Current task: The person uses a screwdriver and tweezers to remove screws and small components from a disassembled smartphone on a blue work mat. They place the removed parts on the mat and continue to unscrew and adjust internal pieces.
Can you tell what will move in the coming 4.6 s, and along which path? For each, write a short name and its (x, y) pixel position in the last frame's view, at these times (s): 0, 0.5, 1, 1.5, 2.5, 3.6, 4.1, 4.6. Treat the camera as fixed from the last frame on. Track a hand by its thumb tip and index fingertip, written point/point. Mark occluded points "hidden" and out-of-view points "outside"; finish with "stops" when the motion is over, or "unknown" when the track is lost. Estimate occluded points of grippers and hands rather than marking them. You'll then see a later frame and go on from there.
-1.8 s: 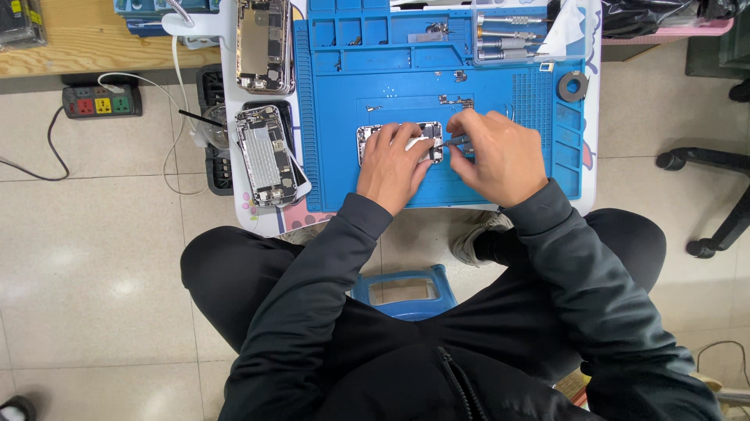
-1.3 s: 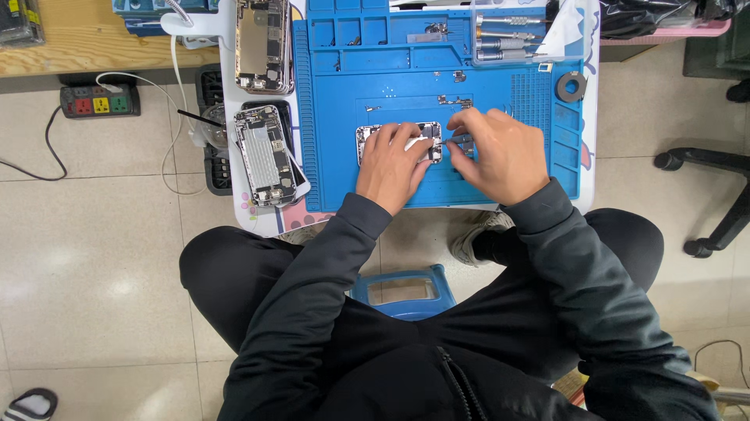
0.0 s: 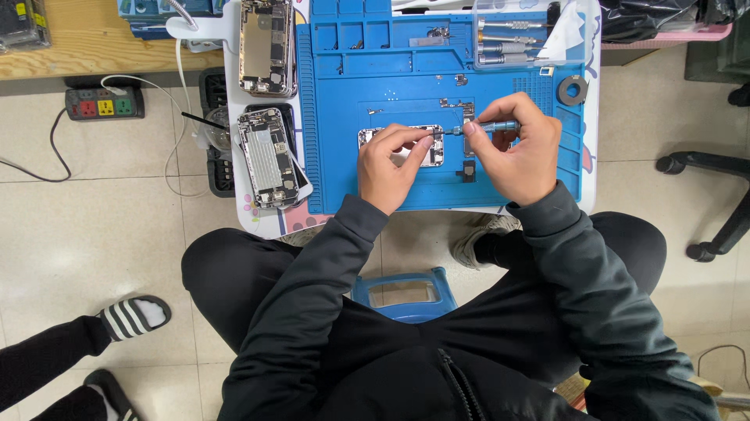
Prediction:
blue precision screwdriver: (490, 127) (495, 127) (565, 94) (570, 114) (572, 125) stops
curved metal tweezers: (517, 139) (517, 139) (517, 139) (517, 139) (533, 137) (534, 137) (553, 145) (556, 142)
left hand: (428, 138)/(431, 135) (426, 138)/(429, 137) (428, 147)/(431, 149) (433, 150)/(436, 151) (428, 151)/(436, 155) (436, 154)/(438, 155) stops
right hand: (468, 120)/(482, 122) (475, 116)/(486, 120) (562, 100)/(571, 93) (564, 120)/(572, 108) (517, 143)/(516, 133) (520, 149)/(514, 153) (516, 151)/(516, 145) (514, 141)/(506, 125)

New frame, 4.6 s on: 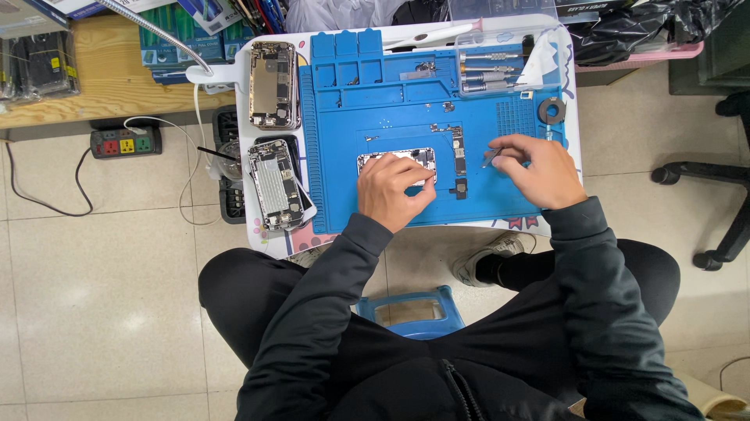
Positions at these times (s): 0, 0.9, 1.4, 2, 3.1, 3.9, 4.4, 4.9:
curved metal tweezers: (499, 153) (509, 139) (504, 148) (488, 154) (481, 177) (480, 179) stops
right hand: (500, 158)/(492, 145) (499, 140)/(502, 142) (486, 144)/(480, 148) (473, 151)/(467, 154) (455, 175)/(457, 182) (457, 177)/(457, 185) (454, 180)/(454, 186) (453, 183)/(453, 187)

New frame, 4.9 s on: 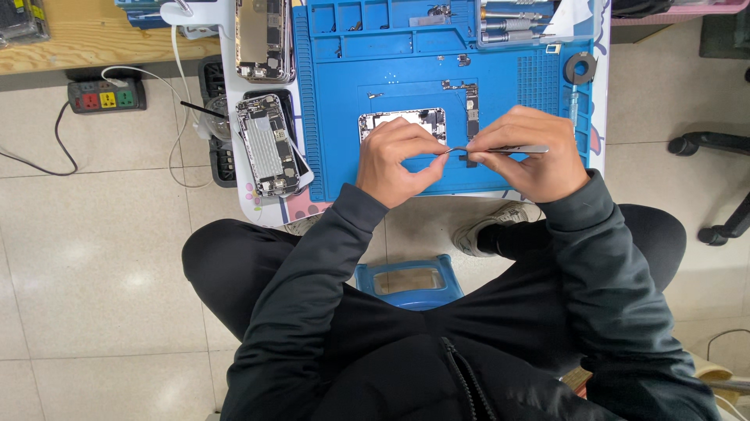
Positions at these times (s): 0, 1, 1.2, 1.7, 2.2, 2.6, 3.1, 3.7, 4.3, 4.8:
curved metal tweezers: (499, 150) (501, 147) (504, 144) (475, 177) (462, 174) (462, 174) (463, 173) (462, 173) (491, 151) (472, 142)
left hand: (442, 151)/(447, 155) (446, 151)/(451, 149) (439, 152)/(446, 140) (413, 158)/(416, 145) (417, 157)/(414, 147) (416, 158)/(413, 146) (417, 157)/(413, 146) (418, 158)/(414, 145) (423, 156)/(419, 144) (430, 150)/(431, 134)
right hand: (467, 150)/(467, 155) (468, 144)/(468, 147) (478, 140)/(478, 141) (462, 172)/(456, 169) (446, 171)/(444, 170) (444, 170)/(443, 169) (445, 172)/(444, 167) (446, 172)/(444, 168) (473, 146)/(471, 146) (454, 135)/(452, 138)

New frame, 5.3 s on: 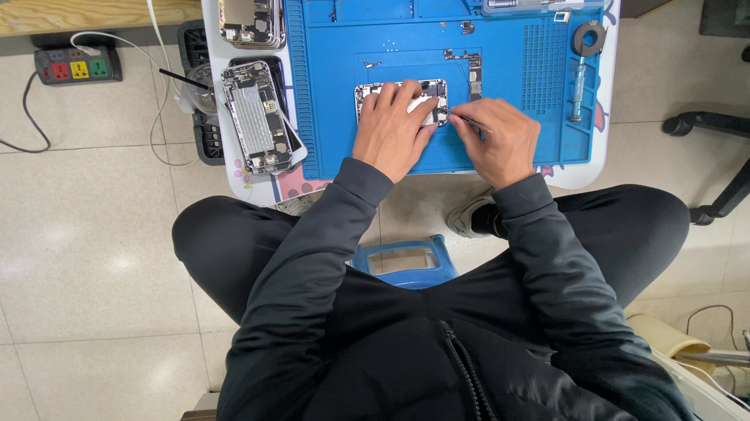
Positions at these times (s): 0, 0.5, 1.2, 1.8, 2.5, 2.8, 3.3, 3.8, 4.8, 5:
curved metal tweezers: (471, 120) (471, 122) (477, 121) (469, 141) (493, 115) (496, 115) (483, 120) (481, 122) (482, 111) (475, 117)
small silver metal bracket: hidden hidden hidden hidden hidden hidden (441, 122) (440, 124) (433, 127) (427, 133)
left hand: (434, 124)/(433, 106) (432, 127)/(432, 106) (430, 109)/(433, 105) (433, 112)/(436, 95) (432, 115)/(446, 93) (431, 116)/(444, 93) (428, 120)/(446, 98) (429, 120)/(447, 99) (422, 125)/(443, 107) (417, 126)/(438, 112)
right hand: (453, 110)/(450, 113) (453, 112)/(450, 112) (463, 112)/(459, 111) (449, 122)/(447, 124) (469, 108)/(462, 111) (475, 108)/(467, 112) (461, 114)/(457, 116) (460, 116)/(455, 118) (464, 108)/(457, 113) (460, 113)/(452, 119)

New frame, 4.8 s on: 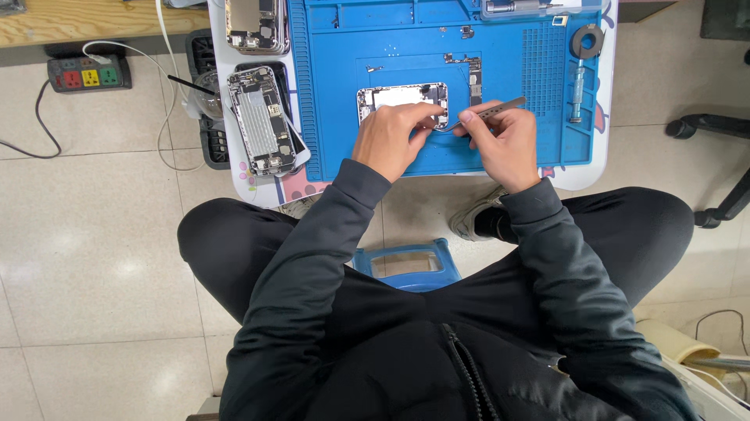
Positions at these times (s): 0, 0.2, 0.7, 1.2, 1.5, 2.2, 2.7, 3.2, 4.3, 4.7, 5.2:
curved metal tweezers: (483, 113) (476, 119) (471, 125) (472, 124) (473, 124) (467, 132) (465, 136) (464, 134) (464, 135) (520, 110) (526, 107)
left hand: (424, 128)/(444, 110) (419, 129)/(439, 114) (419, 133)/(434, 120) (419, 135)/(423, 134) (421, 136)/(420, 139) (425, 136)/(421, 141) (423, 134)/(420, 138) (424, 138)/(420, 139) (422, 138)/(420, 140) (421, 124)/(423, 115) (427, 127)/(431, 111)
right hand: (465, 111)/(458, 115) (460, 116)/(453, 121) (456, 123)/(449, 128) (457, 119)/(453, 121) (465, 121)/(462, 126) (454, 129)/(450, 130) (448, 132)/(446, 132) (449, 128)/(445, 129) (447, 130)/(443, 130) (493, 98)/(490, 93) (523, 108)/(519, 85)

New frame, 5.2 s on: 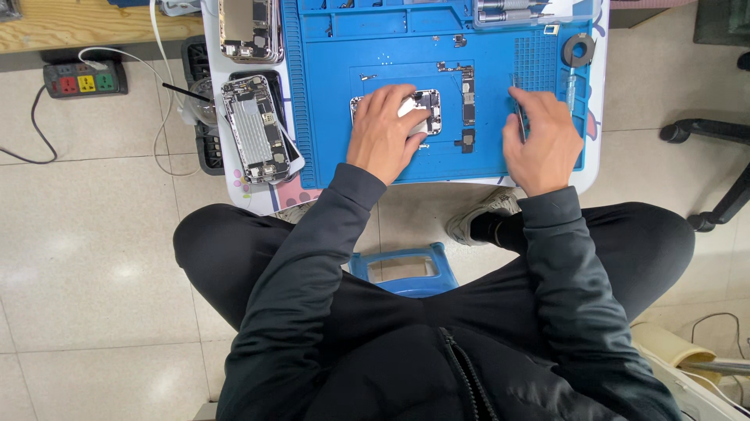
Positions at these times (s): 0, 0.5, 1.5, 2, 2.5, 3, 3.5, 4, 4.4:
blue precision screwdriver: (571, 94) (571, 94) (572, 96) (547, 89) (527, 59) (476, 94) (461, 105) stops
left hand: (421, 133)/(425, 117) (422, 131)/(429, 114) (420, 128)/(435, 116) (423, 130)/(429, 103) (426, 132)/(421, 98) (424, 134)/(417, 103) (424, 132)/(429, 114) stops
right hand: (516, 114)/(511, 92) (513, 119)/(510, 100) (573, 103)/(580, 97) (550, 82)/(550, 83) (518, 53)/(528, 55) (471, 91)/(478, 89) (458, 103)/(462, 98) (456, 106)/(460, 101) (451, 104)/(461, 105)

